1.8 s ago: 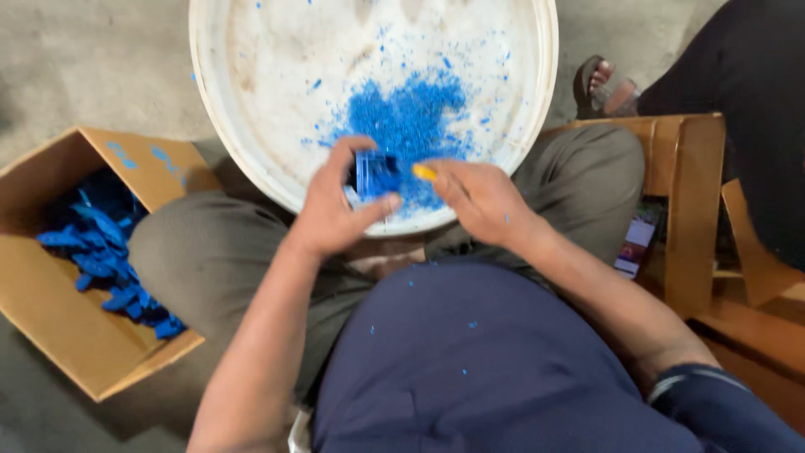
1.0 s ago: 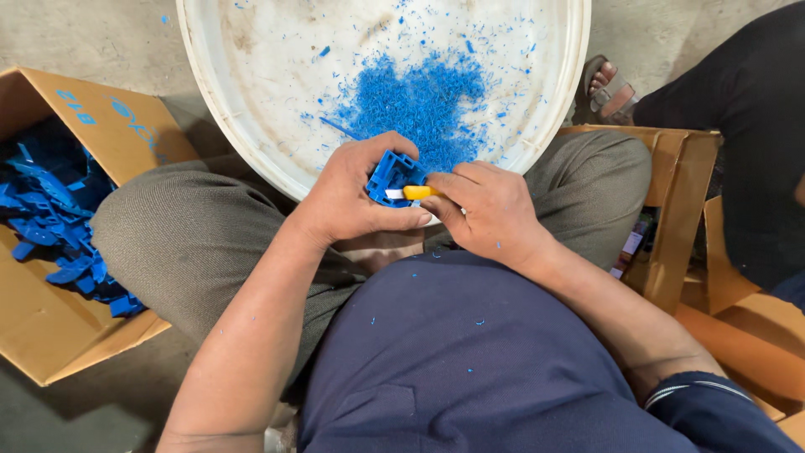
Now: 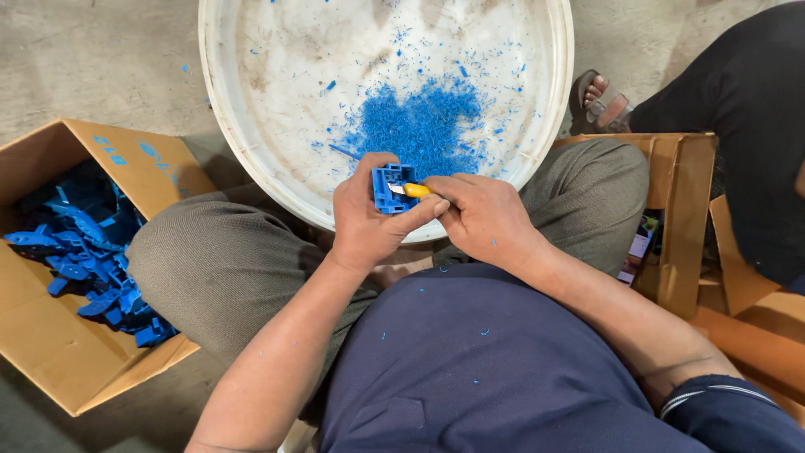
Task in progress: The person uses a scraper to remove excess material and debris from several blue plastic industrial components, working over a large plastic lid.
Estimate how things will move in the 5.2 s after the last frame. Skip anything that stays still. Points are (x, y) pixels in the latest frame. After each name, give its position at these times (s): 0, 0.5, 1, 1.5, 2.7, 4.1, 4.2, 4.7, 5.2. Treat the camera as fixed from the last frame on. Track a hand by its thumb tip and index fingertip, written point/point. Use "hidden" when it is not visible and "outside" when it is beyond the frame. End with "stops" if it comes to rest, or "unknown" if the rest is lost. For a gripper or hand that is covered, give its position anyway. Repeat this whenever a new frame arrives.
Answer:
left hand: (442, 203)/(399, 168) (434, 214)/(398, 166) (434, 223)/(405, 177) (435, 222)/(406, 176) (433, 211)/(404, 174) (422, 204)/(407, 171) stops
right hand: (435, 204)/(424, 184) (439, 196)/(437, 192) (435, 208)/(436, 197) (434, 209)/(436, 198) (436, 208)/(434, 194) (440, 193)/(446, 195) (439, 195)/(446, 195) (437, 197)/(447, 199) (431, 203)/(424, 186)

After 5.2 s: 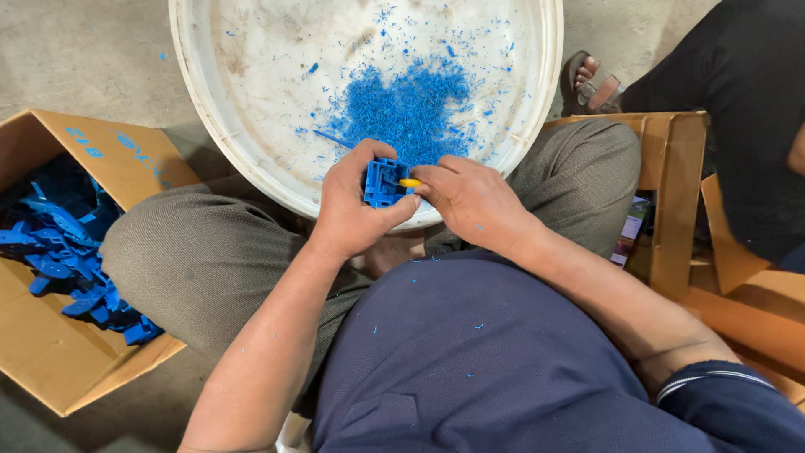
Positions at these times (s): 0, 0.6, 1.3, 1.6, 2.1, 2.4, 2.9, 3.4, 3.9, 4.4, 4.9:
yellow-handled scraper knife: (411, 184) (413, 174) (410, 181) (406, 183) (418, 173) (415, 176) (426, 173) (426, 180) (423, 180) (420, 180) (416, 196)
left hand: (414, 197)/(391, 161) (434, 189)/(389, 156) (438, 189)/(394, 155) (431, 187)/(394, 157) (431, 189)/(392, 155) (436, 193)/(394, 156) (434, 203)/(396, 154) (432, 207)/(397, 157) (433, 203)/(397, 156) (434, 201)/(396, 155) (420, 215)/(404, 168)
right hand: (421, 193)/(414, 175) (431, 181)/(428, 182) (428, 189)/(420, 184) (422, 193)/(420, 194) (427, 186)/(424, 171) (430, 191)/(423, 176) (431, 181)/(430, 173) (434, 189)/(427, 171) (439, 190)/(425, 171) (441, 188)/(424, 169) (424, 202)/(425, 196)

